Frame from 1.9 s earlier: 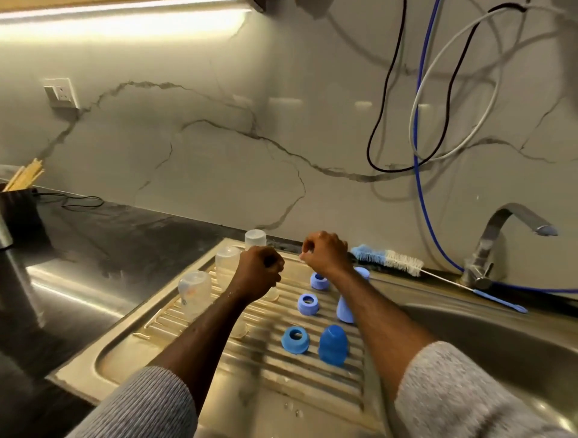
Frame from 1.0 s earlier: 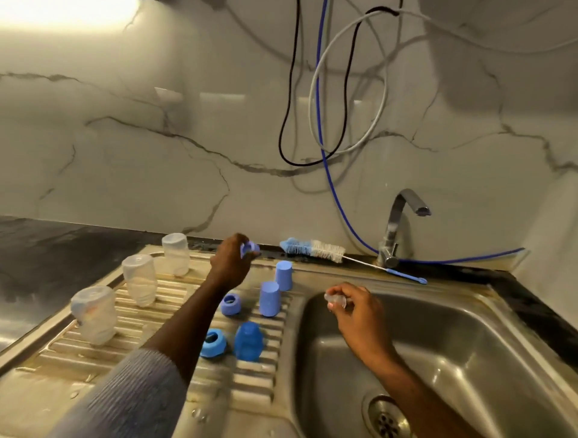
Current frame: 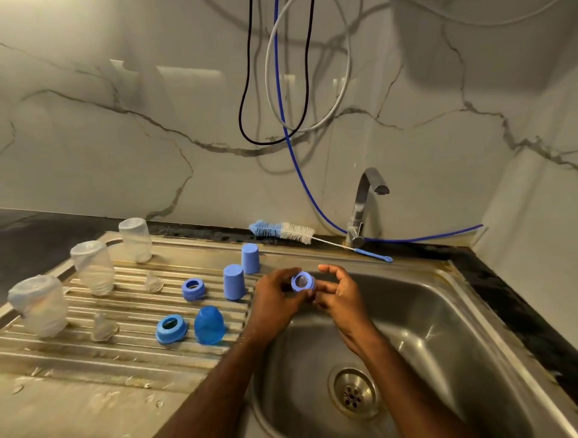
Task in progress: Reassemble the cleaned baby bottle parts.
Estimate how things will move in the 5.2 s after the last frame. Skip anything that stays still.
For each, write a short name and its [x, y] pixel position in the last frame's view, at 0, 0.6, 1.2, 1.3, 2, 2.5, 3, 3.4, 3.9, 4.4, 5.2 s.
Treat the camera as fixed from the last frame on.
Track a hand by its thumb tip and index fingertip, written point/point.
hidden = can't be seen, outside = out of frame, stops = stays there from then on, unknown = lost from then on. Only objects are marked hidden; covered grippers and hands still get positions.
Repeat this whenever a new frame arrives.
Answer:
clear silicone nipple: [303, 282] [309, 288] [313, 286] [314, 286] [320, 284] [319, 285] [319, 287] [321, 286] [323, 286] [323, 275] [215, 265]
periwinkle screw ring: [303, 283] [303, 290] [307, 283] [305, 284] [310, 287] [308, 297] [312, 289] [309, 294] [313, 295] [311, 281] [203, 270]
left hand: [310, 289]/[300, 267] [317, 299]/[313, 272] [317, 295]/[312, 273] [314, 293]/[312, 271] [314, 288]/[318, 276] [303, 278]/[320, 289] [309, 283]/[318, 276] [302, 274]/[321, 290] [306, 281]/[324, 286] [312, 288]/[314, 268] [150, 224]/[140, 205]
right hand: [310, 295]/[316, 269] [310, 283]/[311, 281] [315, 277]/[312, 273] [315, 282]/[310, 275] [324, 282]/[321, 278] [318, 299]/[312, 285] [321, 286]/[320, 278] [314, 298]/[311, 272] [321, 290]/[318, 275] [316, 282]/[317, 267] [200, 271]/[218, 251]

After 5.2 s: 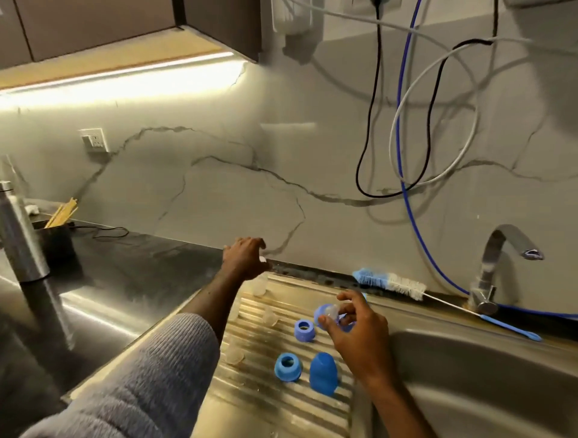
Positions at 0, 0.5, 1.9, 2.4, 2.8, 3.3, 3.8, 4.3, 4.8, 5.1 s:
clear silicone nipple: [333, 312] [356, 306] [520, 353] [531, 350] [538, 360] [511, 333] [431, 304] [389, 287] [415, 301] [431, 314]
periwinkle screw ring: [323, 315] [345, 307] [498, 356] [510, 356] [518, 364] [491, 341] [423, 319] [387, 302] [408, 311] [419, 324]
small clear baby bottle: [257, 275] [273, 253] [468, 370] [485, 375] [487, 382] [472, 362] [416, 349] [386, 332] [397, 336] [404, 344]
periwinkle bottle cap: [357, 306] [357, 306] [357, 306] [357, 306] [357, 306] [357, 306] [357, 306] [357, 306] [437, 302] [458, 314]
left hand: [272, 264]/[265, 246] [279, 259]/[277, 237] [479, 379]/[471, 352] [498, 382]/[477, 364] [499, 390]/[486, 376] [472, 365]/[465, 346] [414, 341]/[409, 339] [384, 324]/[371, 317] [400, 335]/[383, 321] [411, 346]/[385, 323]
right hand: [320, 315]/[336, 298] [340, 310]/[358, 292] [504, 360]/[497, 340] [542, 344]/[504, 327] [494, 354]/[491, 334] [496, 347]/[487, 328] [450, 331]/[447, 322] [367, 319]/[364, 295] [445, 298]/[446, 295] [468, 312]/[472, 306]

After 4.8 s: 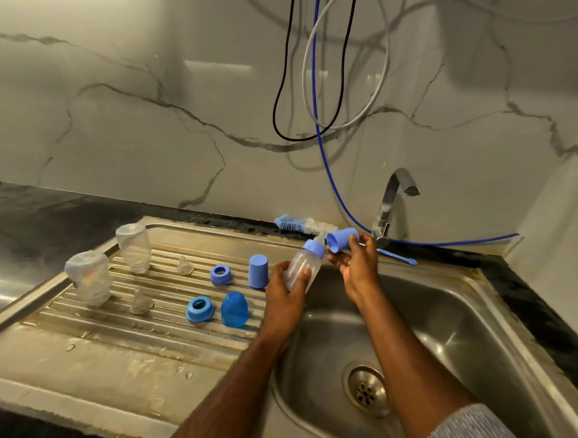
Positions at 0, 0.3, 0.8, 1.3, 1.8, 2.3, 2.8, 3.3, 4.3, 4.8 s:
clear silicone nipple: [321, 238] [334, 249] hidden hidden hidden hidden hidden hidden hidden hidden
periwinkle screw ring: [314, 248] [323, 258] hidden hidden hidden hidden hidden hidden hidden hidden
small clear baby bottle: [303, 270] [308, 276] [311, 279] [315, 280] [275, 241] [171, 226] [167, 231] stops
periwinkle bottle cap: [342, 240] [357, 248] [337, 254] [340, 252] [286, 201] [164, 194] [158, 200] stops
clear silicone nipple: [184, 266] [184, 266] [184, 266] [184, 266] [184, 266] [184, 266] [184, 266] [184, 266] [277, 251] [319, 283]
periwinkle screw ring: [220, 275] [220, 275] [220, 275] [220, 275] [220, 275] [220, 275] [220, 275] [220, 275] [223, 274] [290, 241]
left hand: [306, 269]/[293, 259] [314, 278]/[295, 260] [314, 279]/[304, 265] [318, 278]/[311, 265] [258, 213]/[244, 216] [115, 212]/[113, 212] [105, 225]/[107, 222] [115, 220]/[114, 218] [222, 282]/[225, 265] [300, 262]/[295, 239]
right hand: [349, 236]/[350, 233] [363, 245]/[368, 240] [335, 253]/[348, 240] [334, 257]/[353, 236] [277, 225]/[294, 197] [161, 215]/[174, 186] [156, 219]/[170, 192] [176, 245]/[176, 241] [266, 254]/[263, 246] [310, 284]/[319, 274]

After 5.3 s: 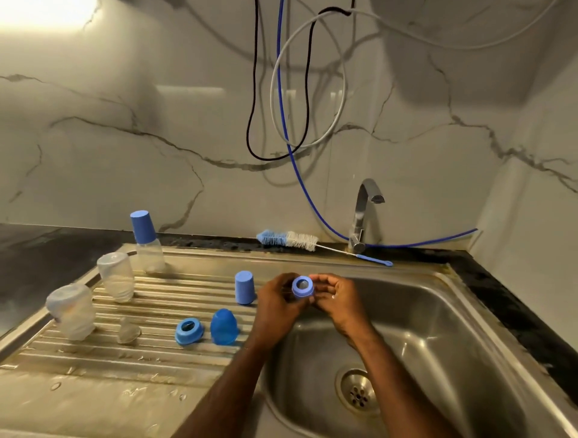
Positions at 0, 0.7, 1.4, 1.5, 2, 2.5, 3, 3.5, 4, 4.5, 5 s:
periwinkle screw ring: [303, 287] [296, 295] [298, 294] [298, 301] [299, 289] [298, 289] [302, 291] [300, 288] [303, 292] stops
left hand: [311, 299]/[303, 276] [306, 300]/[303, 281] [311, 302]/[312, 277] [313, 304]/[316, 281] [298, 290]/[301, 276] [291, 284]/[300, 277] [295, 278]/[310, 282] [310, 293]/[305, 273] [303, 290]/[309, 278] [303, 290]/[308, 281] [293, 280]/[308, 286]
right hand: [307, 301]/[308, 280] [302, 293]/[300, 287] [304, 293]/[301, 288] [302, 297]/[297, 292] [311, 282]/[303, 273] [305, 286]/[304, 281] [309, 288]/[307, 274] [309, 288]/[306, 278] [313, 288]/[312, 280] [310, 298]/[310, 286] [302, 304]/[304, 276]

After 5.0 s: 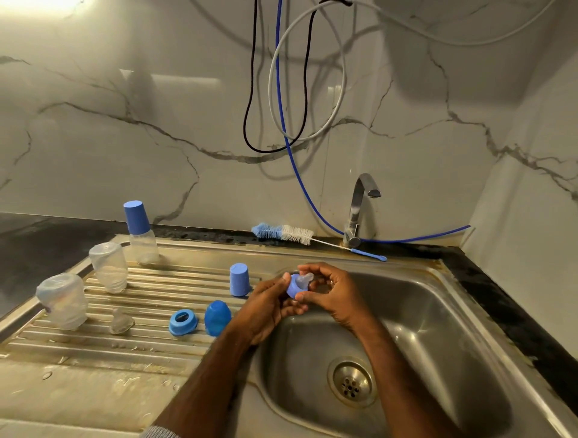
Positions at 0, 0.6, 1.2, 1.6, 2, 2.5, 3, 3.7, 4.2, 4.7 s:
clear silicone nipple: [304, 281] [250, 267] [174, 270] [242, 249] [351, 251] [342, 250] [353, 270] [350, 264] [340, 254] [339, 250]
periwinkle screw ring: [296, 286] [237, 272] [163, 276] [228, 252] [337, 255] [331, 257] [346, 272] [342, 268] [328, 262] [328, 260]
small clear baby bottle: [109, 266] [109, 266] [108, 269] [171, 211] [302, 260] [310, 278] [318, 289] [318, 282] [313, 285] [311, 282]
left hand: [288, 273]/[303, 279] [204, 236]/[201, 250] [126, 261]/[122, 237] [172, 207]/[161, 190] [289, 267]/[286, 252] [316, 276]/[312, 264] [331, 303]/[319, 268] [322, 291]/[310, 265] [306, 271]/[318, 280] [301, 270]/[313, 274]
right hand: [297, 296]/[299, 269] [233, 280]/[242, 261] [155, 284]/[167, 270] [224, 255]/[233, 245] [337, 256]/[342, 249] [335, 258]/[334, 248] [329, 258]/[337, 254] [329, 260]/[324, 258] [332, 259]/[321, 251] [326, 263]/[317, 253]

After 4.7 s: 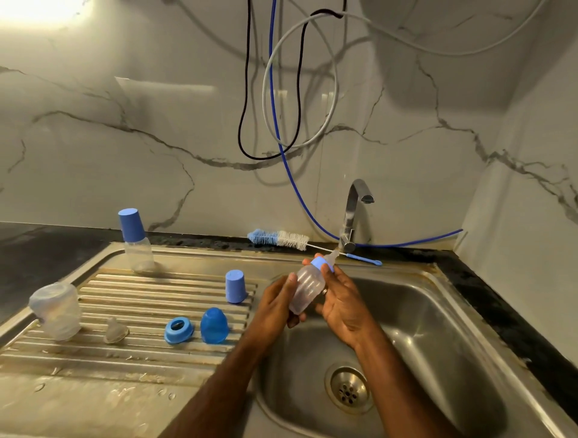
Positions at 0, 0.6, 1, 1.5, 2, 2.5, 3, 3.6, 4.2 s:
clear silicone nipple: [333, 256] [262, 230] [191, 228] [181, 231] [198, 232] [212, 238] hidden hidden hidden
periwinkle screw ring: [322, 266] [255, 239] [190, 236] [180, 238] [192, 242] [201, 245] hidden hidden hidden
small clear baby bottle: [306, 288] [237, 261] [189, 256] [181, 258] [180, 258] [178, 258] [202, 243] [194, 258] [192, 255]
periwinkle bottle cap: [236, 285] [236, 285] [236, 285] [236, 285] [236, 285] [229, 229] [223, 215] [192, 225] [192, 225]
left hand: [296, 276]/[308, 280] [208, 251]/[200, 260] [160, 262]/[151, 264] [160, 270]/[154, 258] [184, 273]/[175, 250] [182, 272]/[175, 242] [206, 253]/[196, 239] [177, 264]/[165, 251] [165, 268]/[158, 263]
right hand: [321, 269]/[312, 259] [242, 254]/[254, 239] [182, 251]/[193, 230] [172, 252]/[186, 234] [207, 271]/[214, 249] [230, 229]/[240, 222] [203, 230]/[228, 202] [179, 250]/[197, 226] [181, 247]/[202, 227]

